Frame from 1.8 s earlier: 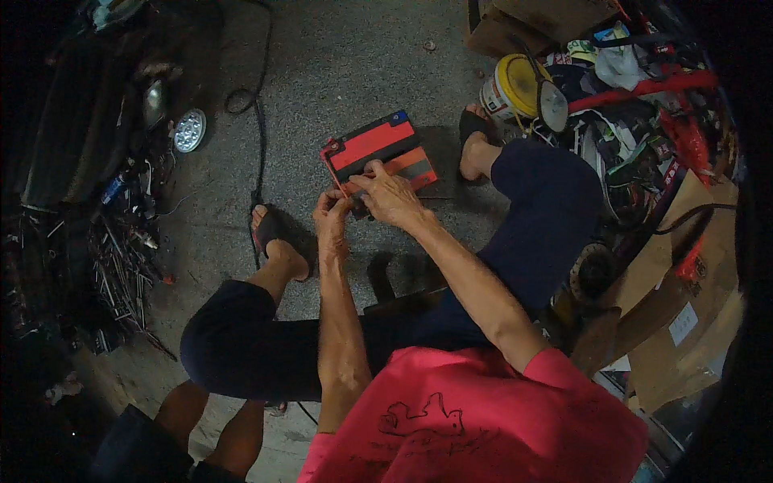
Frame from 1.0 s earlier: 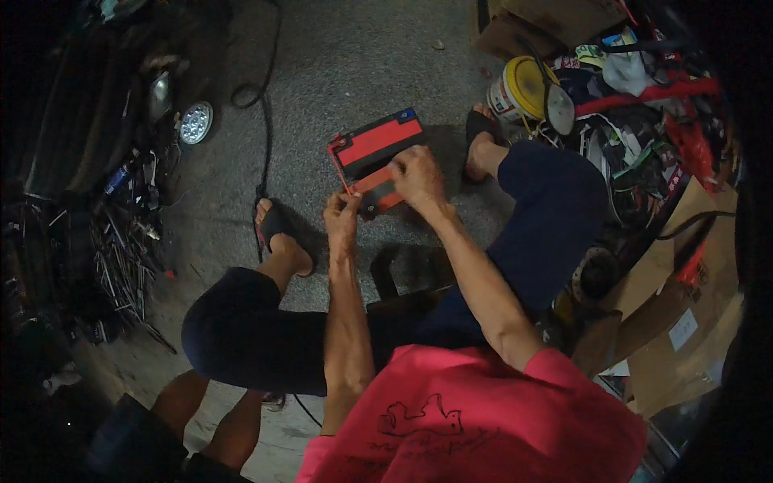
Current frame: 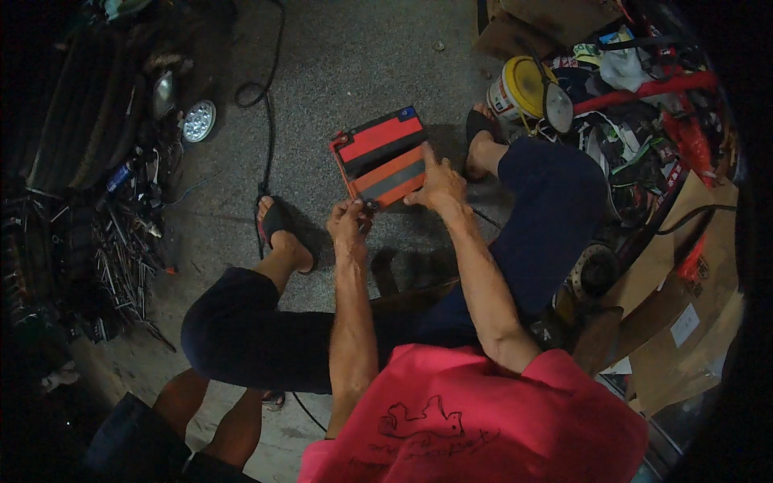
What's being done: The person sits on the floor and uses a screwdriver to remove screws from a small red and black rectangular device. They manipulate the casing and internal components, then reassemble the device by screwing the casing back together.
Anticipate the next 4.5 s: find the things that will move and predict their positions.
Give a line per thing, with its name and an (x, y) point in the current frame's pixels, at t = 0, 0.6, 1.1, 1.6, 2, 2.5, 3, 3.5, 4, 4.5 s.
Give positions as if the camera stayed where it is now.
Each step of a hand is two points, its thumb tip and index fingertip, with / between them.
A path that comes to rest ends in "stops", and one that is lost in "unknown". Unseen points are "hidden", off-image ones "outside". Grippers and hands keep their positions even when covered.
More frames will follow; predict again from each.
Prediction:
orange battery with grey stripe: (391, 179) (393, 179) (394, 179) (396, 180) (391, 184) (402, 176) (402, 176) (406, 172) (394, 181) (394, 181)
red-handled screwdriver: (481, 215) (471, 216) (470, 214) (476, 220) (464, 227) (440, 207) (439, 210) (444, 184) (452, 137) (424, 166)
left hand: (357, 200)/(353, 204) (360, 199)/(355, 201) (367, 190)/(360, 192) (369, 191)/(362, 192) (353, 201)/(348, 204) (354, 200)/(360, 202) (359, 202)/(362, 202) (359, 200)/(364, 201) (358, 205)/(356, 206) (366, 204)/(358, 208)
right hand: (408, 201)/(428, 146) (404, 207)/(416, 147) (404, 206)/(414, 146) (406, 207)/(420, 149) (399, 204)/(406, 159) (384, 204)/(369, 170) (381, 201)/(370, 169) (383, 201)/(376, 168) (425, 117)/(419, 110) (401, 147)/(409, 140)

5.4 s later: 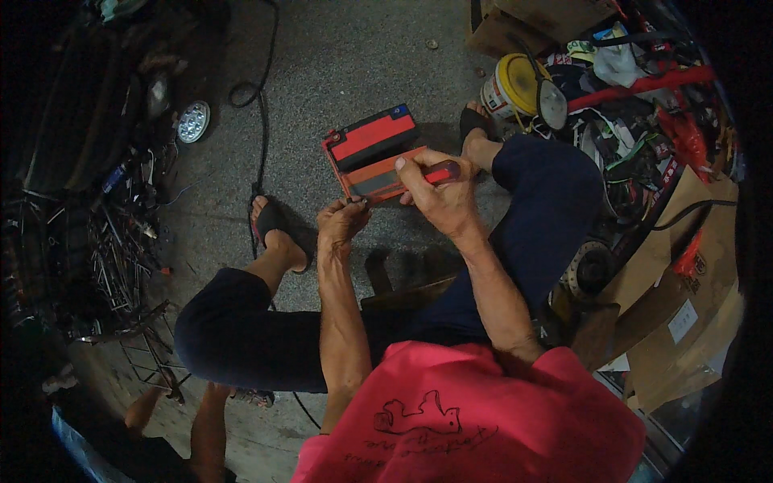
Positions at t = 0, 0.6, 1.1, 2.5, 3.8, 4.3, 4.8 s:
red-handled screwdriver: (432, 175) (419, 180) (402, 177) (373, 176) (373, 175) (371, 178) (370, 189)
right hand: (400, 162)/(404, 176) (390, 169)/(396, 181) (372, 172)/(388, 157) (367, 179)/(373, 166) (366, 182)/(372, 167) (366, 185)/(372, 168) (375, 194)/(375, 175)

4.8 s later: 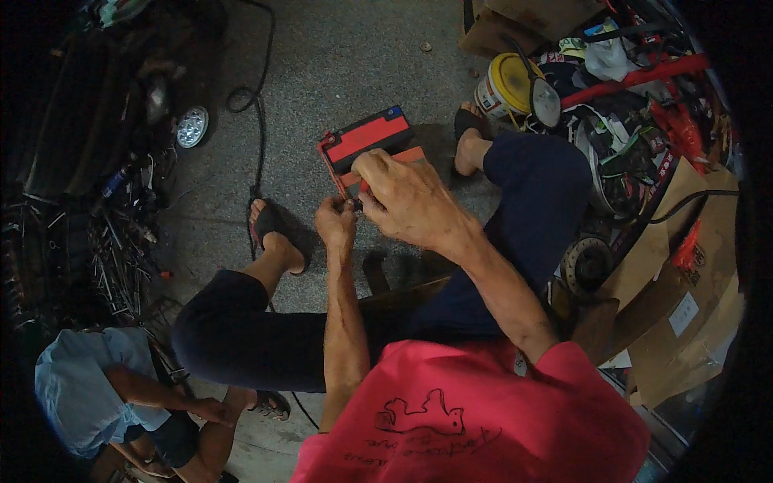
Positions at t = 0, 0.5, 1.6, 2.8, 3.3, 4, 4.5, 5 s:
red-handled screwdriver: (362, 188) (349, 201) hidden (355, 209) (362, 207) (360, 203) (360, 212) (355, 212)
left hand: (347, 201)/(342, 200) (350, 202)/(338, 199) (365, 204)/(355, 197) (366, 205)/(357, 198) (354, 207)/(338, 197) (352, 207)/(344, 201) (350, 206)/(344, 201) (354, 199)/(344, 201)
right hand: (367, 193)/(367, 174) (361, 206)/(361, 190) (365, 213)/(372, 198) (352, 218)/(366, 199) (366, 211)/(375, 190) (373, 218)/(372, 196) (353, 223)/(367, 196) (354, 217)/(369, 204)

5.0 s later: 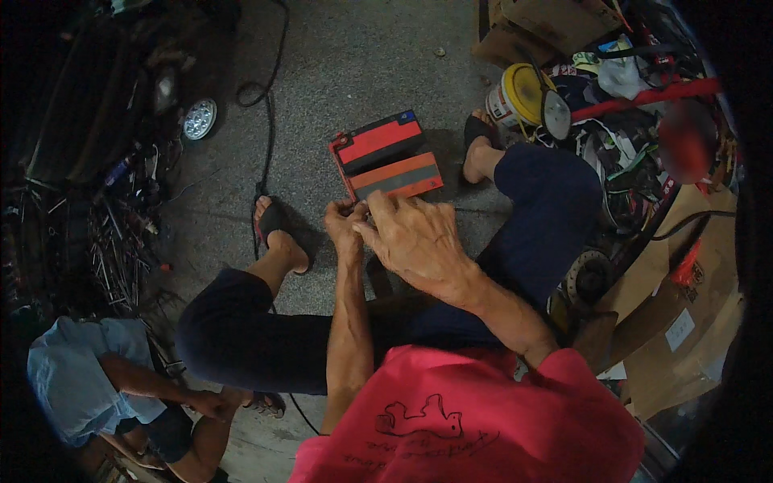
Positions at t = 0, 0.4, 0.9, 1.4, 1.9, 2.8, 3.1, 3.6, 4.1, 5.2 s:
right hand: (367, 221)/(383, 209) (383, 229)/(380, 220) (370, 216)/(380, 197) (372, 213)/(382, 193) (371, 222)/(377, 203) (373, 221)/(379, 197) (375, 224)/(379, 202) (372, 223)/(375, 196) (381, 212)/(380, 182) (378, 220)/(369, 180)

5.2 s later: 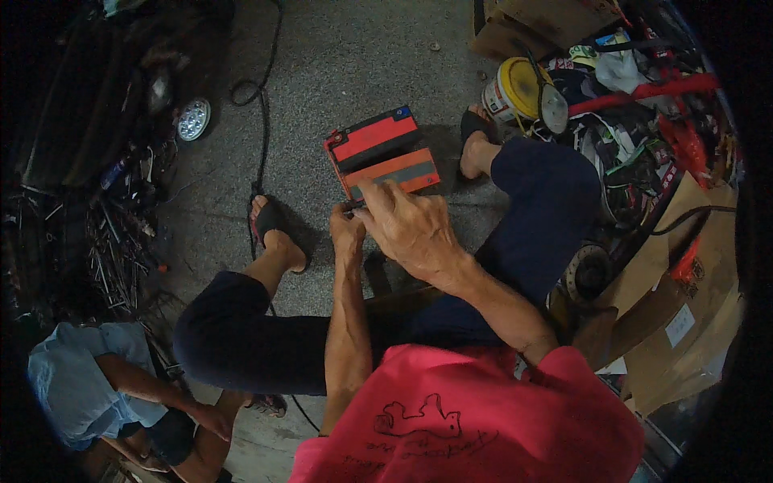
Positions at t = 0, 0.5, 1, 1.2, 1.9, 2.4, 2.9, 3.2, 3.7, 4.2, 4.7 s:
left hand: (364, 207)/(355, 202) (362, 208)/(355, 203) (362, 207)/(355, 204) (344, 218)/(329, 212) (286, 263)/(285, 247) (377, 253)/(374, 218) (380, 254)/(377, 227) (379, 258)/(377, 236) (377, 256)/(372, 233) (376, 253)/(373, 235) (383, 249)/(377, 229)
right hand: (374, 219)/(364, 178) (372, 217)/(372, 180) (372, 217)/(375, 185) (372, 224)/(381, 198) (390, 224)/(396, 203) (389, 224)/(386, 202) (392, 223)/(379, 204) (386, 220)/(370, 199) (387, 218)/(381, 201) (395, 222)/(394, 205) (401, 224)/(394, 213)

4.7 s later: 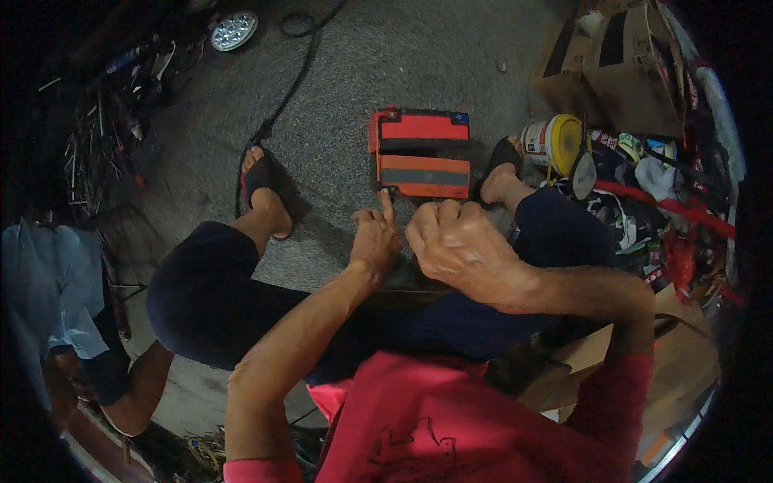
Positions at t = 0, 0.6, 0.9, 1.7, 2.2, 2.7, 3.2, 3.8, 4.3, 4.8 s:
red-handled screwdriver: (411, 203) (413, 209) (417, 205) (412, 205) (422, 206) (412, 207) (414, 206) (469, 188) (529, 226) (557, 150)
left hand: (386, 238)/(386, 216) (395, 239)/(394, 220) (391, 241)/(390, 219) (394, 240)/(391, 218) (387, 238)/(388, 216) (400, 252)/(398, 231) (398, 259)/(398, 244) (378, 252)/(380, 252) (366, 261)/(369, 258) (362, 256)/(369, 250)
right hand: (439, 233)/(439, 220) (449, 236)/(447, 223) (452, 231)/(451, 217) (440, 233)/(437, 222) (450, 231)/(448, 217) (443, 235)/(434, 214) (441, 241)/(441, 226) (455, 190)/(478, 187) (526, 215)/(531, 221) (548, 146)/(560, 149)

